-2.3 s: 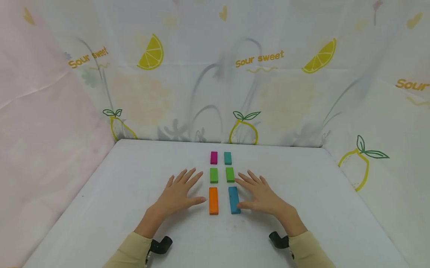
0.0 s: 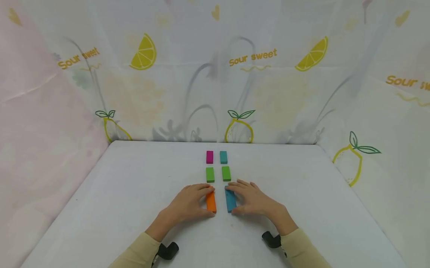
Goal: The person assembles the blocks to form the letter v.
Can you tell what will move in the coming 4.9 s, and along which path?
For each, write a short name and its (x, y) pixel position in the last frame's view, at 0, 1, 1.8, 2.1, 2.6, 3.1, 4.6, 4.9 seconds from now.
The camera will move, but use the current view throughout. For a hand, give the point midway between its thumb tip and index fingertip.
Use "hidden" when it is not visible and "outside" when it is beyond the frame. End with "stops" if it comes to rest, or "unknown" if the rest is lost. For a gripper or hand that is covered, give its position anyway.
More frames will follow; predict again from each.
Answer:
long blue block: (230, 199) (231, 199) (230, 199) (231, 199) (232, 197) (231, 197) (225, 207) (224, 207)
left hand: (211, 202) (207, 211) stops
right hand: (224, 200) (225, 199) (224, 200) (225, 202) (227, 200) (226, 202) (219, 211) (219, 211)

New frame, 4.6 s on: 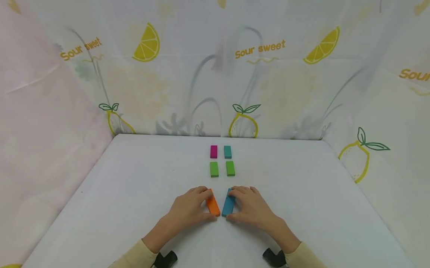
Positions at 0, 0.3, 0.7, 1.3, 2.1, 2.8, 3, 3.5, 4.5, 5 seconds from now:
left hand: (211, 208) (211, 208) (211, 208) (211, 209) (210, 211) (218, 219) (219, 220) (221, 225) stops
right hand: (224, 207) (223, 206) (223, 206) (223, 206) (226, 200) (231, 193) (232, 192) (234, 189) (231, 175) (226, 170)

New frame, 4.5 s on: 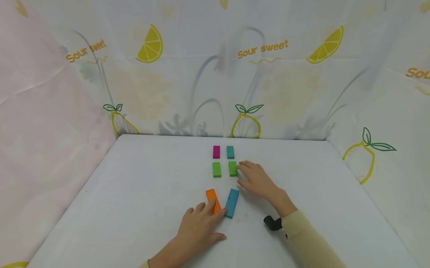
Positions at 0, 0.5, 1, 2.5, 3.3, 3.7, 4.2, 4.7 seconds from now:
short green block: (232, 169) (232, 169) (233, 169) (233, 170) (235, 171) (236, 173) (238, 177) (237, 180)
right hand: (233, 175) (228, 170) (229, 172) (230, 171) (231, 175) (232, 177) (234, 181) (233, 184)

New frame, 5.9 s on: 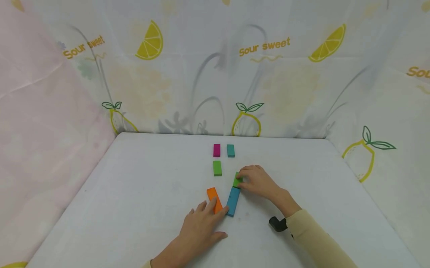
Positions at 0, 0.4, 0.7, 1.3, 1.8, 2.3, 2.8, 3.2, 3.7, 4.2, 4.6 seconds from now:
right hand: (233, 184) (233, 184) (233, 184) (234, 184) (234, 185) (235, 179) (236, 172) (235, 168) (233, 162) (233, 158) (232, 153)

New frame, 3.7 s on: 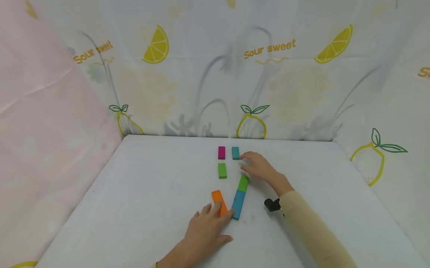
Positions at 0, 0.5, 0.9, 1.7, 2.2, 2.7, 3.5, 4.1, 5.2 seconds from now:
short teal block: (236, 153) (236, 153) (236, 153) (236, 153) (235, 154) (235, 153) (237, 154) (240, 157) (244, 163)
right hand: (238, 164) (237, 160) (237, 156) (233, 152) (232, 154) (233, 155) (234, 156) (237, 158) (241, 165)

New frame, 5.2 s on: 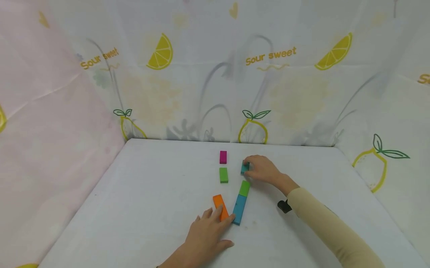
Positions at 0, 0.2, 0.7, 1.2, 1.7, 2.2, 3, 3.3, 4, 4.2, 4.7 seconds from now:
right hand: (242, 169) (243, 170) (244, 173) (244, 175) stops

